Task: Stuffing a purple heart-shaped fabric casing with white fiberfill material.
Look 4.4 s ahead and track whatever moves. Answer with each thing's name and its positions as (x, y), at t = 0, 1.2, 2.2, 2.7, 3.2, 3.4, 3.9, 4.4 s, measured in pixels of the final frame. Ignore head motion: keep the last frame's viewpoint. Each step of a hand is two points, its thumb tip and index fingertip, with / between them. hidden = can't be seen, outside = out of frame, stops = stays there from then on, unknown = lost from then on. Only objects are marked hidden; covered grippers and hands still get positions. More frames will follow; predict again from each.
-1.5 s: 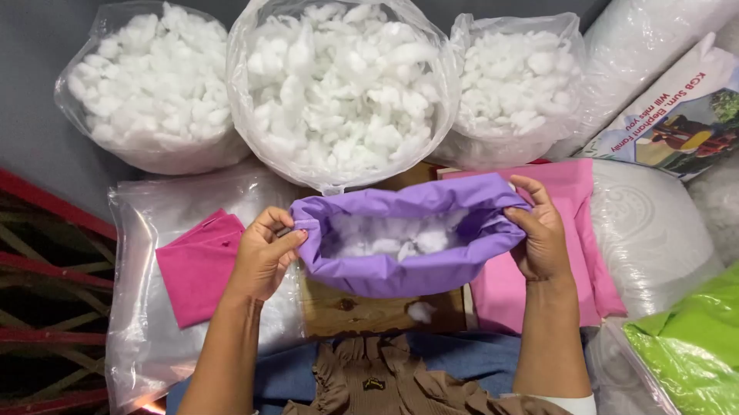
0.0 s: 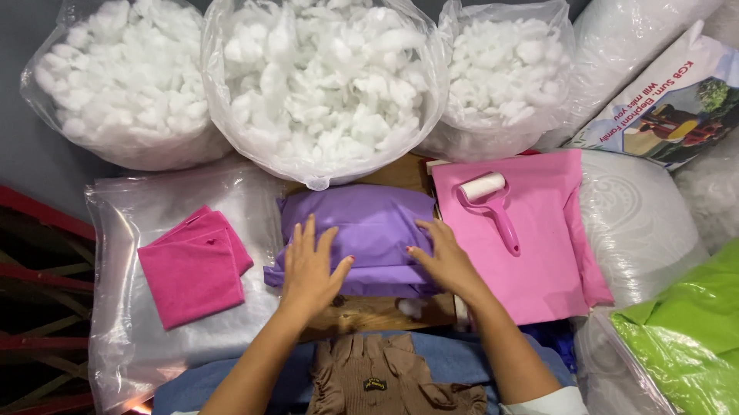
purple fabric casing: (360, 240) (370, 243) (370, 243) (359, 233) (362, 238) (366, 246) (371, 257) (373, 259)
left hand: (350, 259)/(334, 231) (404, 315)/(410, 294) (358, 196)/(356, 169) (366, 250)/(362, 248) (365, 225)/(358, 231) (361, 211)/(358, 202) (359, 231)/(357, 214) (376, 219)/(379, 206)
right hand: (408, 252)/(415, 224) (419, 302)/(419, 281) (396, 168)/(396, 150) (378, 244)/(379, 237) (401, 208)/(424, 193) (397, 222)/(407, 220) (382, 237)/(391, 196) (399, 230)/(399, 218)

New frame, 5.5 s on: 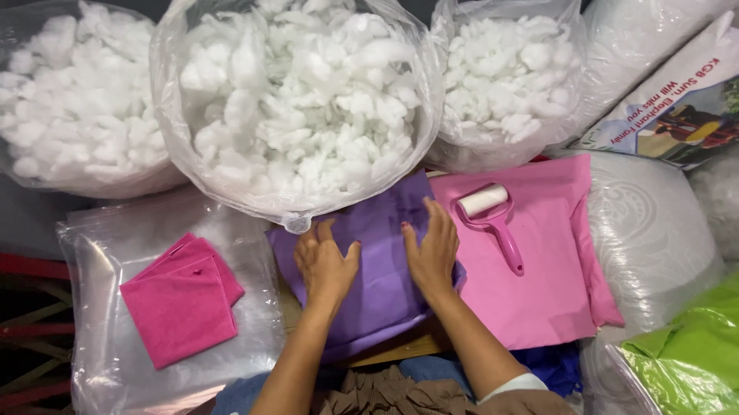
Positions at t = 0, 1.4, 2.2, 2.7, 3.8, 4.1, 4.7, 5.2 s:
purple fabric casing: (372, 265) (383, 286) (366, 275) (365, 273) (370, 276) (365, 273) (366, 267) (369, 278)
left hand: (358, 244)/(332, 221) (353, 260)/(347, 245) (357, 280)/(348, 253) (353, 256)/(344, 232) (363, 240)/(360, 219) (361, 255)/(352, 235) (319, 304)/(326, 310) (276, 268)/(262, 247)
right hand: (407, 225)/(425, 201) (371, 255)/(360, 234) (372, 269)/(376, 242) (370, 246)/(374, 221) (369, 232)/(368, 213) (380, 255)/(374, 232) (465, 277)/(460, 281) (470, 226)/(464, 226)

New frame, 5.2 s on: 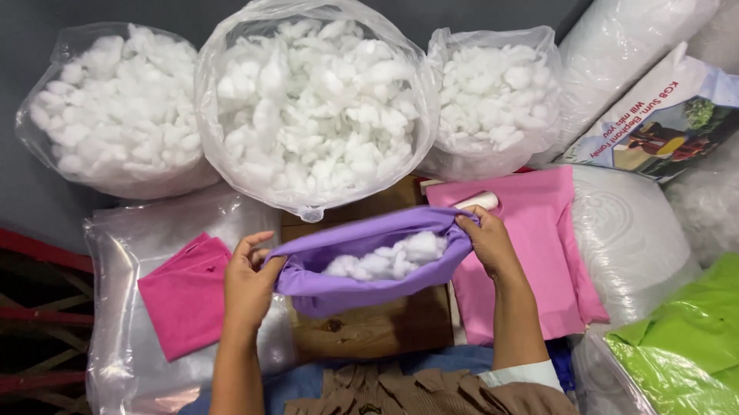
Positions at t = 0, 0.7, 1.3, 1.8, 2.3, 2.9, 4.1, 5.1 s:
purple fabric casing: (369, 263) (372, 259) (368, 262) (362, 249) (360, 254) (357, 257) (353, 258) (348, 258)
left hand: (285, 254)/(273, 235) (287, 257)/(294, 252) (270, 238)/(289, 234) (283, 261)/(288, 261) (281, 247)/(292, 253) (311, 274)/(312, 258) (317, 249)/(311, 231) (338, 187)/(326, 148)
right hand: (459, 219)/(454, 218) (457, 216)/(454, 222) (463, 212)/(461, 198) (454, 233)/(443, 229) (443, 227)/(439, 215) (425, 245)/(427, 240) (395, 225)/(401, 223) (353, 174)/(360, 147)

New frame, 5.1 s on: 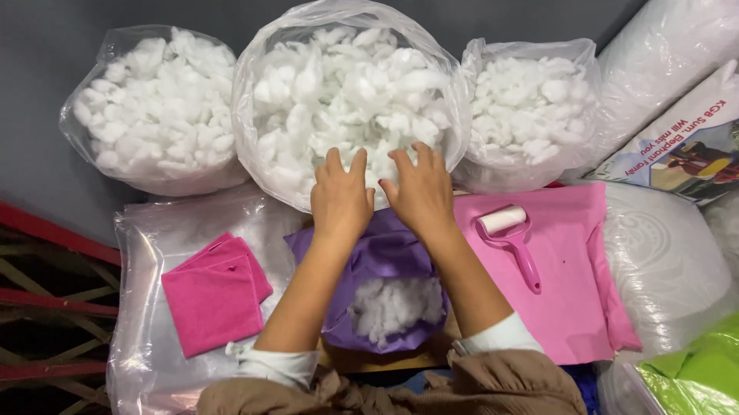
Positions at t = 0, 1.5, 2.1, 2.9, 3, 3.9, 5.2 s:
handful of white fiberfill: hidden (404, 279) (388, 292) (382, 291) (381, 292) (382, 292) (394, 300)
left hand: (369, 194)/(361, 156) (381, 292)/(386, 268) (361, 305)/(388, 267) (349, 323)/(369, 276) (352, 302)/(368, 281) (378, 302)/(376, 277) (370, 298)/(379, 296)
right hand: (386, 183)/(394, 156) (428, 275)/(428, 256) (406, 291)/(395, 265) (417, 298)/(395, 272) (417, 298)/(388, 272) (400, 305)/(384, 279) (428, 297)/(409, 278)

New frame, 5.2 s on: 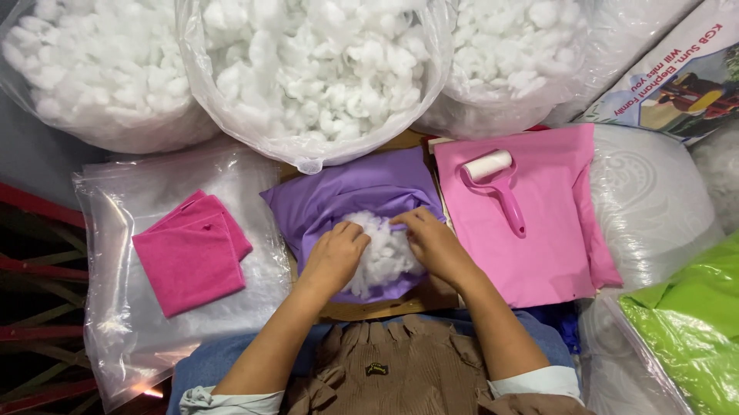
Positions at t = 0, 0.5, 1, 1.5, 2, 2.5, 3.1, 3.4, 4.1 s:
left hand: (354, 249)/(363, 246) (363, 247)/(367, 255) (366, 276)/(370, 258) (358, 276)/(366, 247) (352, 256)/(361, 231) (360, 253)/(368, 230) (366, 242)/(370, 208) (310, 83)/(307, 52) (332, 114)/(325, 92)
right hand: (412, 242)/(392, 224) (374, 270)/(365, 229) (410, 235)/(399, 204) (415, 230)/(404, 214) (412, 228)/(410, 209) (378, 271)/(371, 221) (384, 227)/(384, 170) (353, 101)/(361, 49) (360, 100)/(351, 76)

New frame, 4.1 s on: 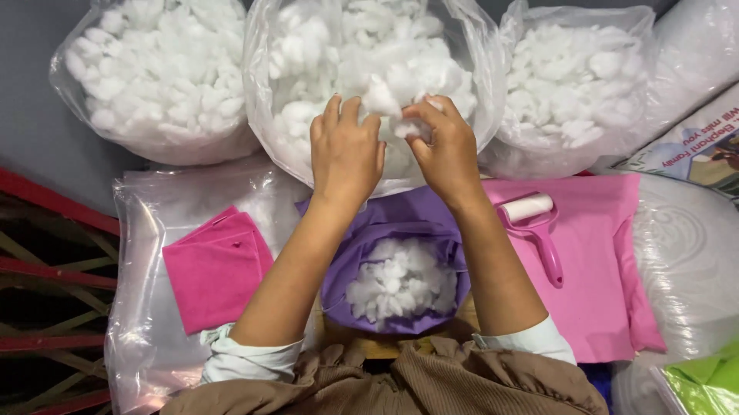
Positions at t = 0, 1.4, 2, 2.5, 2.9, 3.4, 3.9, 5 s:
handful of white fiberfill: (393, 115) (412, 266) (400, 263) (398, 263) (398, 264) (405, 271) (403, 263) (411, 268)
left hand: (377, 147)/(374, 126) (402, 259)/(404, 241) (383, 279)/(393, 265) (378, 237)/(378, 229) (397, 284)/(397, 252) (378, 263)/(383, 241) (379, 267)/(382, 238) (386, 298)/(393, 275)
right hand: (408, 137)/(403, 114) (433, 275)/(425, 259) (405, 260)/(404, 242) (405, 304)/(402, 260) (417, 278)/(409, 262) (442, 294)/(425, 254) (416, 298)/(414, 247) (443, 273)/(434, 265)

